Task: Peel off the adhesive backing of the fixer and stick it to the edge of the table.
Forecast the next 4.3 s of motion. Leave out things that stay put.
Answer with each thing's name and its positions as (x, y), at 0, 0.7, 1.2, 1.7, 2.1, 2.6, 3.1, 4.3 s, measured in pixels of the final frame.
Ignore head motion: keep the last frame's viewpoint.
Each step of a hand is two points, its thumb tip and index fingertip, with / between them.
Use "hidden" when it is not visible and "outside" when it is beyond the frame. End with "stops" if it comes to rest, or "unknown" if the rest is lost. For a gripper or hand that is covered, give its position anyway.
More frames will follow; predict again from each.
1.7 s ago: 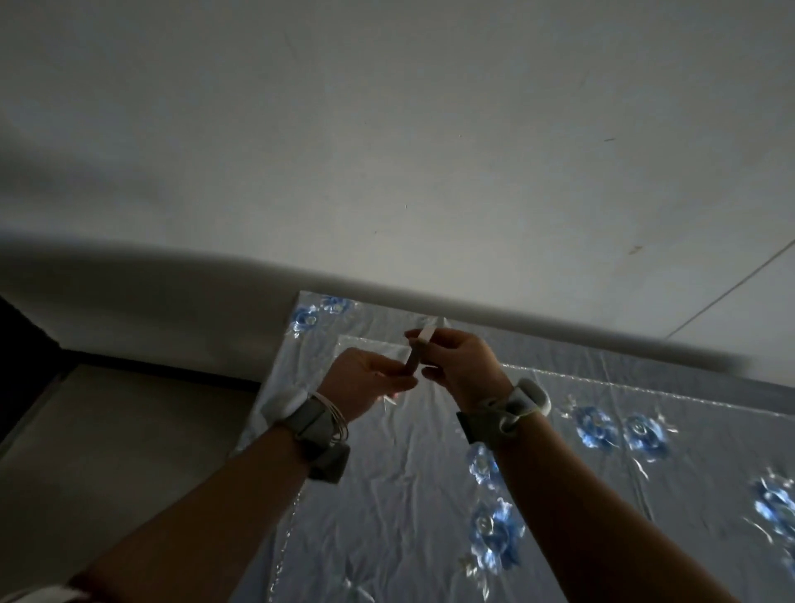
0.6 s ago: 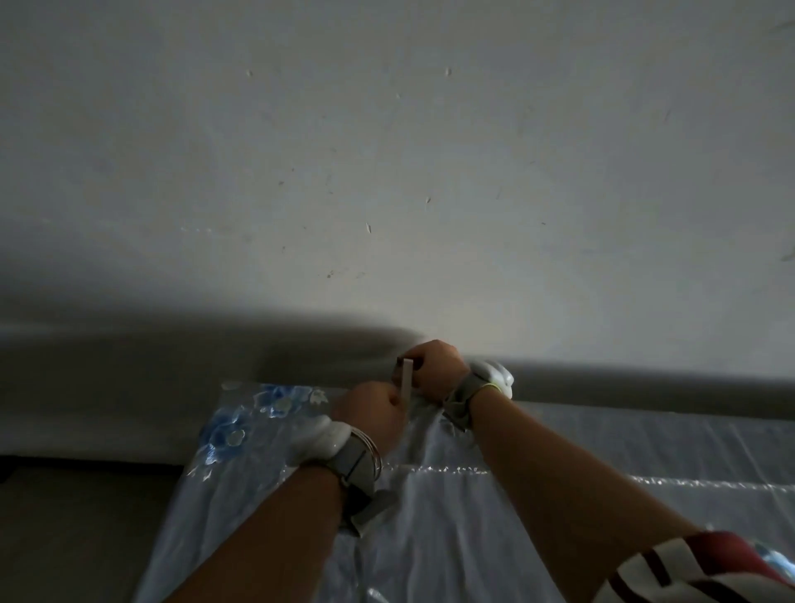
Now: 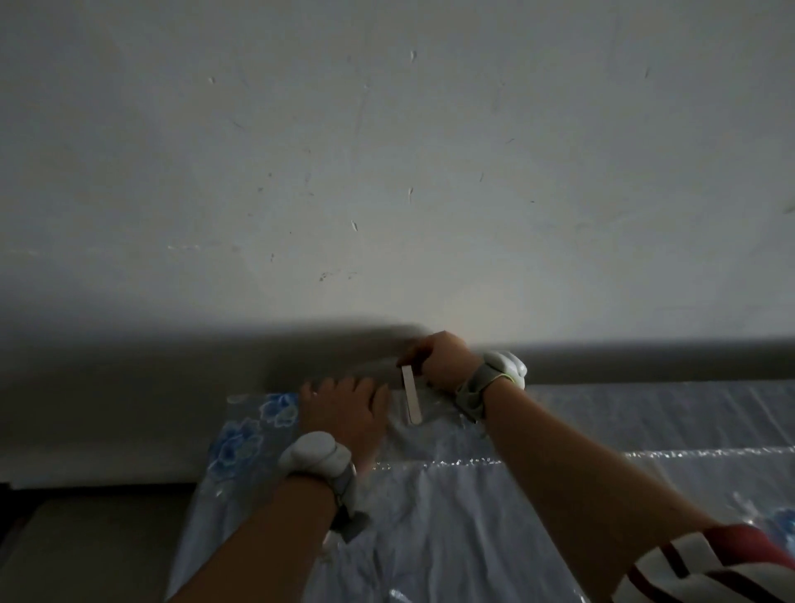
metal tablecloth clip: (411, 394) (413, 412) (412, 413) (412, 408) (412, 408) (412, 408) (412, 408) hidden
left hand: (384, 383)/(378, 392) (379, 387)/(369, 402) (378, 386)/(368, 399) (515, 519)/(494, 450) outside outside outside unknown
right hand: (423, 369)/(401, 366) (430, 372)/(403, 379) (432, 381)/(406, 386) outside/(686, 585) outside outside outside unknown

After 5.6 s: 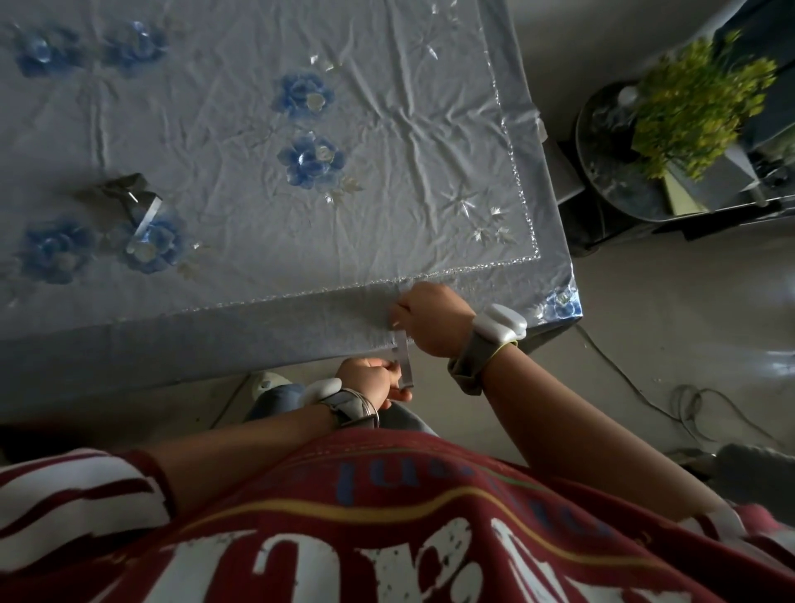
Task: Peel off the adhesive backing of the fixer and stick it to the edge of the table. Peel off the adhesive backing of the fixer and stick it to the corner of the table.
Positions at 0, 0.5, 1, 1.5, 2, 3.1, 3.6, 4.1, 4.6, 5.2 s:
metal tablecloth clip: (402, 358) (403, 351) (401, 345) (404, 344) (403, 341) (399, 326) (398, 337) hidden hidden hidden
metal tablecloth clip: (145, 214) (145, 214) (145, 214) (145, 214) (145, 214) (145, 214) (145, 214) (141, 200) (208, 205) (393, 121)
left hand: (399, 378)/(396, 368) (394, 353)/(401, 355) (392, 349)/(401, 355) (398, 373)/(402, 381) (363, 288)/(360, 251) (364, 290)/(362, 249) (326, 289)/(334, 263) (153, 233)/(127, 226) (178, 199)/(176, 200) (369, 111)/(367, 114)
right hand: (399, 303)/(402, 318) (400, 304)/(408, 321) (441, 310)/(428, 298) (426, 333)/(423, 300) (400, 371)/(414, 304) (397, 348)/(412, 308) (393, 290)/(401, 272) (286, 254)/(295, 194) (283, 264)/(295, 205) (390, 114)/(393, 111)

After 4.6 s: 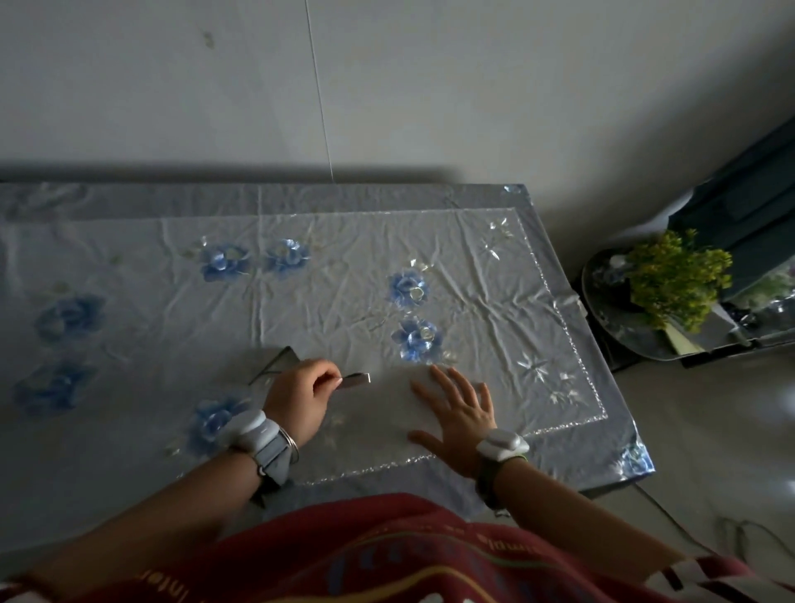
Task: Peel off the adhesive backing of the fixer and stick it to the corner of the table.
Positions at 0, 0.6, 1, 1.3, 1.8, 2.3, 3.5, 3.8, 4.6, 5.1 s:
metal tablecloth clip: (352, 380) (513, 323) (586, 312) (592, 272) (576, 265) (561, 270) (559, 269) (559, 267) (569, 262) (554, 268)
left hand: (336, 379)/(336, 381) (497, 323)/(497, 326) (571, 317)/(576, 323) (577, 274)/(580, 285) (562, 259)/(551, 271) (555, 257)/(538, 267) (544, 261)/(537, 263) (545, 262)/(538, 263) (565, 263)/(562, 261) (558, 266)/(560, 245)
right hand: (411, 430)/(415, 377) (507, 321)/(512, 322) (582, 306)/(585, 300) (590, 272)/(594, 264) (579, 262)/(582, 259) (563, 270)/(559, 270) (560, 266)/(551, 268) (561, 269)/(551, 273) (567, 265)/(563, 271) (554, 265)/(550, 272)

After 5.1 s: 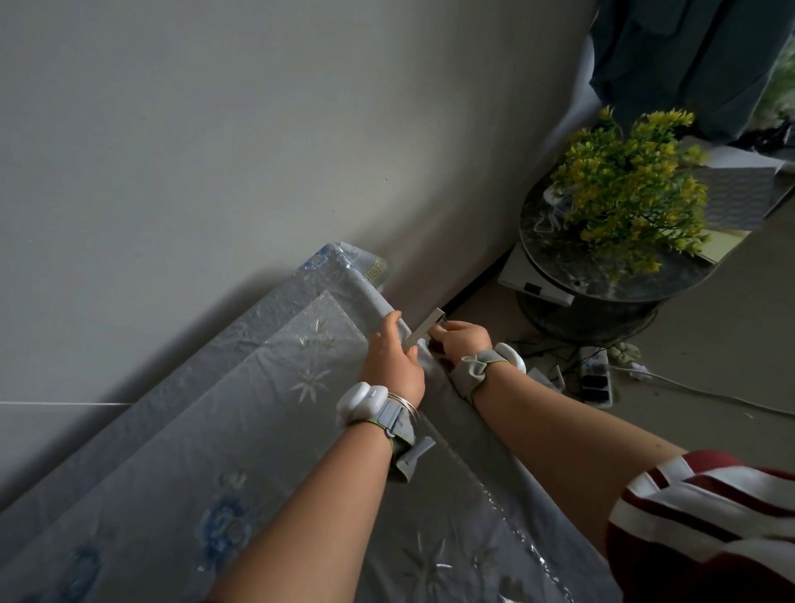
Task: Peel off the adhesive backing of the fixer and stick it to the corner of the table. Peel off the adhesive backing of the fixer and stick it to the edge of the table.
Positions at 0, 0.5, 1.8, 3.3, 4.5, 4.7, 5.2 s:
metal tablecloth clip: (425, 327) (422, 329) (504, 404) (496, 437) (476, 458) stops
left hand: (411, 343)/(399, 308) (411, 354)/(394, 330) (483, 429)/(483, 449) (440, 417)/(436, 378) outside outside outside
right hand: (424, 321)/(423, 335) (431, 314)/(428, 328) (508, 386)/(506, 400) (477, 461)/(509, 415) outside outside outside

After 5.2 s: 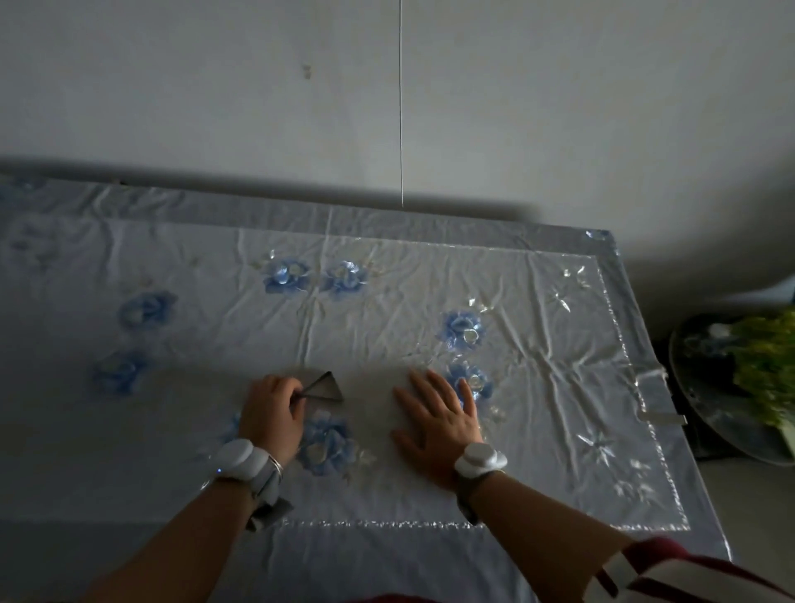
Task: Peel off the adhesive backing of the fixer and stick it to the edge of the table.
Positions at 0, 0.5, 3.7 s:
metal tablecloth clip: (319, 389) (410, 349) (454, 220)
left hand: (297, 409)/(295, 400) (388, 355)/(383, 359) (428, 219)/(422, 216)
right hand: (396, 431)/(401, 390) (425, 347)/(421, 376) (460, 214)/(460, 213)

